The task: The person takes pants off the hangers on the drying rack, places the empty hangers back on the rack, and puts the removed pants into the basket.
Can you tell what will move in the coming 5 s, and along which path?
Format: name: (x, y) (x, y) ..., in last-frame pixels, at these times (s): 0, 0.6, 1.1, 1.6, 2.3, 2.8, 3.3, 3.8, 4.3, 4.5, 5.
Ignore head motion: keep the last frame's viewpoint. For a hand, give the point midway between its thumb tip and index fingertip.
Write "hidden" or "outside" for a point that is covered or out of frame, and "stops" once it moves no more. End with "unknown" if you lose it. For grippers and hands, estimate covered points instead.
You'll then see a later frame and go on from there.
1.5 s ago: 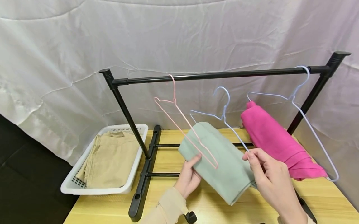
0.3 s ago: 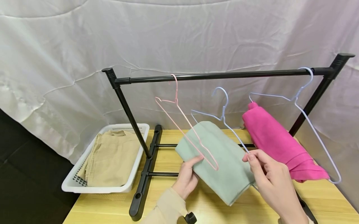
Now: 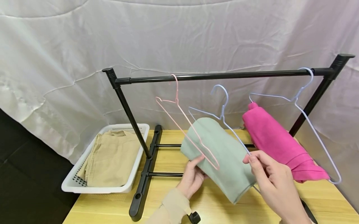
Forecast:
mint green folded pants: (219, 158) (218, 162) (218, 161) (215, 161) (222, 163) (223, 164) (223, 163) (222, 159) (217, 153) (214, 150) (212, 149)
light blue wire hanger: (224, 127) (225, 126) (227, 126) (228, 124) (229, 126) (229, 131) (228, 132) (229, 131) (233, 133) (234, 133) (236, 135)
left hand: (204, 152) (203, 153) (200, 152) (195, 153) (208, 158) (213, 153) (216, 149) (214, 146) (205, 141) (203, 139) (198, 138)
right hand: (249, 160) (251, 160) (251, 157) (254, 155) (252, 157) (249, 160) (247, 158) (249, 158) (255, 157) stops

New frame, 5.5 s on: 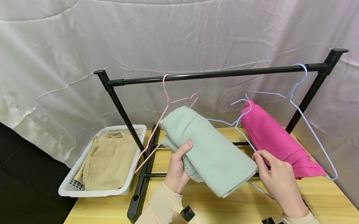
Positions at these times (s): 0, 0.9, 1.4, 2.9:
mint green folded pants: (206, 151) (206, 170) (202, 176) (168, 179)
light blue wire hanger: (234, 135) (243, 137) (245, 130) (239, 129)
left hand: (192, 139) (198, 152) (200, 162) (162, 173)
right hand: (255, 157) (262, 155) (264, 151) (258, 150)

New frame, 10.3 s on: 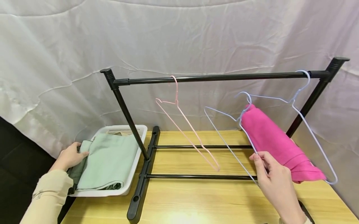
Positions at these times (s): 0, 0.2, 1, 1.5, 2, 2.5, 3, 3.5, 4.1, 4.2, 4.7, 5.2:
mint green folded pants: hidden (107, 162) (95, 162) stops
light blue wire hanger: (236, 134) (236, 134) (235, 131) (234, 128) (233, 124) (230, 120) (226, 110) (214, 116) (210, 118) (210, 118) (211, 118) (214, 118)
right hand: (254, 157) (254, 157) (253, 154) (252, 151) (250, 147) (248, 142) (241, 131) (229, 133) (224, 137) stops

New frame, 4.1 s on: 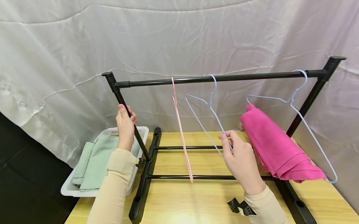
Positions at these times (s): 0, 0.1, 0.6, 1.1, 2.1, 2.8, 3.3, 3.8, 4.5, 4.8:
light blue wire hanger: (209, 119) (209, 119) (210, 118) (213, 119) (216, 122) stops
right hand: (222, 137) (221, 137) (219, 137) (221, 139) (237, 142) (255, 145) (303, 137) (312, 137) (312, 141) (314, 140)

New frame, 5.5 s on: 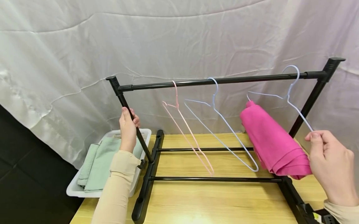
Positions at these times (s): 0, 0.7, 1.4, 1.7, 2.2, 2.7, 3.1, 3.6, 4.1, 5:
magenta folded pants: (273, 142) (266, 141) (266, 153) (261, 158) (259, 164) (254, 165) (251, 166) (243, 167) (239, 165) (233, 168)
light blue wire hanger: (287, 116) (282, 114) (277, 124) (273, 128) (265, 135) (255, 137) (251, 139) (244, 140) (240, 140) (237, 140)
left hand: (131, 111) (130, 111) (130, 111) (131, 111) (128, 112) (155, 141) (193, 160) (219, 157) (225, 151) (223, 151)
right hand: (313, 134) (312, 135) (310, 146) (308, 151) (297, 156) (287, 158) (280, 160) (273, 162) (269, 165) (266, 163)

